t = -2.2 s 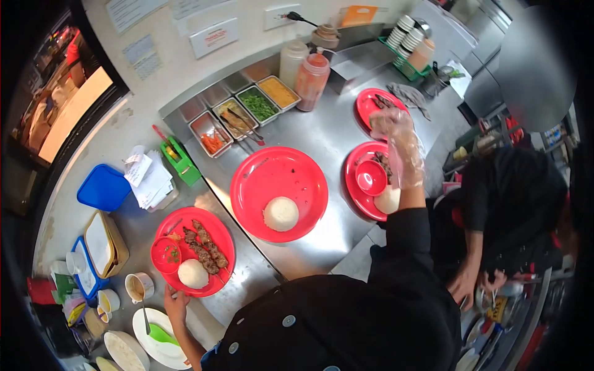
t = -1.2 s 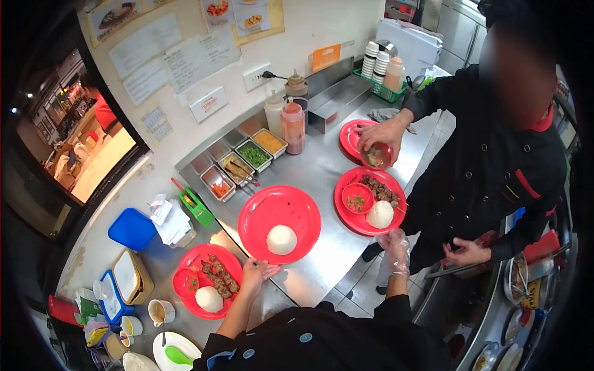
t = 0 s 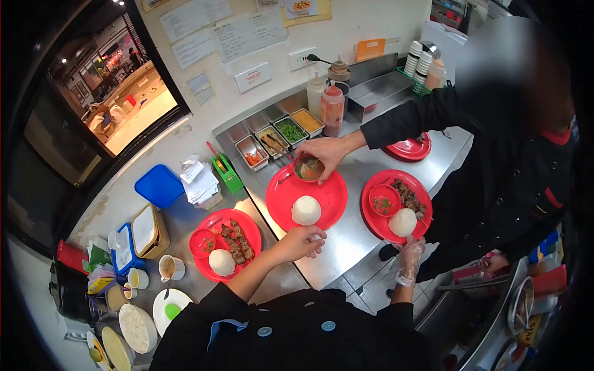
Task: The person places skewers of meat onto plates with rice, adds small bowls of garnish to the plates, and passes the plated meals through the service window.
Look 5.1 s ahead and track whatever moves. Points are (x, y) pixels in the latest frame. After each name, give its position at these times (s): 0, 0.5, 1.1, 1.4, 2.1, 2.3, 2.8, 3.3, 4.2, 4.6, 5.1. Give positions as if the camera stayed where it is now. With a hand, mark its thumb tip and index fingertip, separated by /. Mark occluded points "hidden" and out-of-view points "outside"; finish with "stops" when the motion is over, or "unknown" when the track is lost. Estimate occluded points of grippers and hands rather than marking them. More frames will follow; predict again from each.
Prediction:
red plate with rice and meat skewers: (397, 205) (397, 205) (397, 205) (397, 205) (397, 205) (397, 205) (397, 205) (397, 205) (401, 229) (348, 295) (279, 331)
small red garnish bowl: (384, 200) (384, 200) (384, 200) (384, 200) (384, 200) (384, 200) (384, 200) (384, 200) (389, 227) (326, 305) (251, 345)
left hand: (320, 242)/(323, 239) (297, 257)/(300, 252) (270, 234)/(273, 230) (271, 203)/(274, 201) (311, 258)/(316, 252) (331, 305)/(337, 299) (313, 368)/(322, 361) (282, 329)/(284, 317) (304, 319)/(303, 310) (274, 359)/(271, 349) (218, 363)/(216, 356)
right hand: (409, 233)/(418, 230) (356, 207)/(357, 201) (322, 183)/(329, 176) (326, 183)/(329, 179) (362, 329)/(364, 328) outside outside (393, 270)/(391, 261) (422, 254)/(424, 246) (374, 326)/(380, 312) (305, 363)/(313, 349)

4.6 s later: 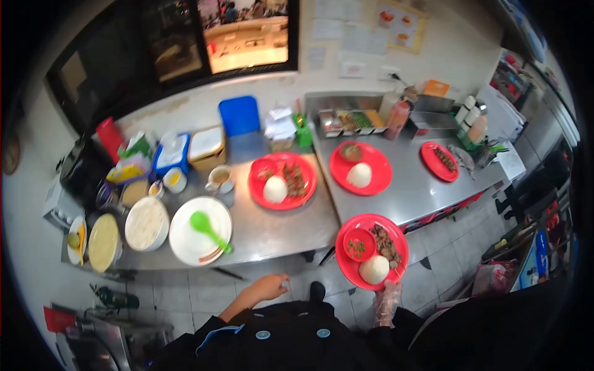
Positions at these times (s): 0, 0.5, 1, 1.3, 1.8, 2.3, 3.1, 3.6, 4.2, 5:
red plate with rice and meat skewers: (372, 251) (305, 263) (322, 218) (319, 184) (297, 179) (297, 174) (286, 163) (275, 152) (282, 161) (267, 100)
small red garnish bowl: (264, 171) (264, 171) (265, 168) (251, 147) (200, 132) (194, 120) hidden hidden hidden hidden
small red garnish bowl: (359, 245) (287, 259) (305, 215) (301, 181) (275, 176) (264, 156) (197, 136) stops
left hand: (288, 291)/(288, 281) (231, 275)/(232, 268) (256, 168)/(255, 168) (238, 148)/(238, 150) (201, 128)/(198, 130) (251, 165)/(255, 127) (226, 129)/(219, 117) (239, 154)/(239, 149) (230, 149)/(234, 141) (214, 82)/(224, 84)
right hand: (390, 279)/(394, 273) (325, 294)/(334, 285) (342, 245)/(354, 240) (341, 201)/(351, 197) (316, 192)/(327, 188) (317, 182)/(327, 177) (306, 164)/(317, 159) (294, 150)/(301, 144) (254, 115)/(250, 116) (289, 65)/(286, 67)

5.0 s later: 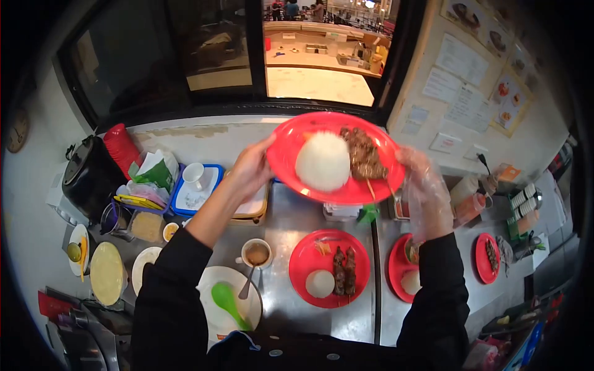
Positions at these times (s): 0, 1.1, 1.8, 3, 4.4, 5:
red plate with rice and meat skewers: (336, 158) (278, 81) stops
red plate with rice and meat skewers: (329, 268) (329, 268) (328, 268) (332, 79) (339, 86) (339, 86)
small red garnish bowl: (236, 187) (236, 187) (236, 187) (236, 187) (236, 185) (361, 203)
left hand: (272, 144)/(287, 146) (282, 313)/(291, 304) (301, 284)/(295, 274) (203, 273)/(207, 251) (245, 201)/(229, 173) (350, 227)/(367, 176)
right hand: (404, 158)/(394, 150) (304, 178)/(298, 174) (364, 253)/(363, 247) (352, 96)/(357, 93) (349, 242)/(348, 233) (357, 219)/(352, 211)

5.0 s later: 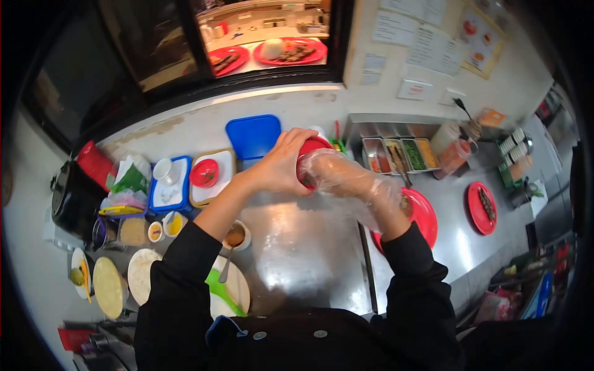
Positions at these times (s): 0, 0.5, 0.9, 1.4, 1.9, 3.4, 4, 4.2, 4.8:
small red garnish bowl: (204, 173) (204, 173) (204, 173) hidden hidden (194, 170) (306, 183) (353, 189) (353, 185)
small red garnish bowl: (316, 162) (415, 131) (418, 131) (410, 131) (331, 140) (172, 219) (305, 194) hidden hidden
left hand: (308, 190)/(316, 133) (407, 147)/(418, 119) (419, 140)/(430, 128) (406, 148)/(408, 110) (332, 171)/(328, 111) (191, 231)/(154, 206) (321, 212)/(283, 159) (361, 216)/(342, 163) (357, 212)/(349, 163)
right hand: (316, 181)/(309, 173) (412, 150)/(410, 144) (426, 155)/(423, 150) (431, 162)/(427, 159) (434, 152)/(433, 152) (202, 169)/(206, 170) (323, 167)/(320, 160) (359, 175)/(364, 160) (393, 241)/(391, 241)

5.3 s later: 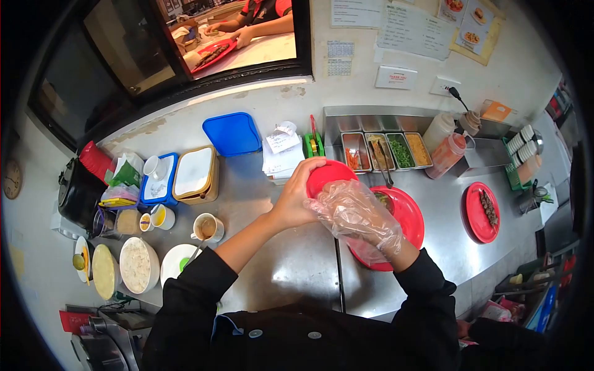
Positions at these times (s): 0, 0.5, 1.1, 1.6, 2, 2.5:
small red garnish bowl: (332, 182) (352, 145) (65, 188) (69, 156) (92, 140) hidden
small red garnish bowl: hidden (352, 152) (69, 190) hidden hidden hidden
left hand: (334, 212)/(325, 161) (358, 171)/(338, 131) (68, 195)/(62, 187) (74, 157)/(63, 161) (98, 141)/(82, 146) (70, 266)/(57, 240)
right hand: (319, 209)/(330, 203) (404, 115)/(406, 126) (376, 137)/(378, 133) (278, 300)/(285, 305) outside outside

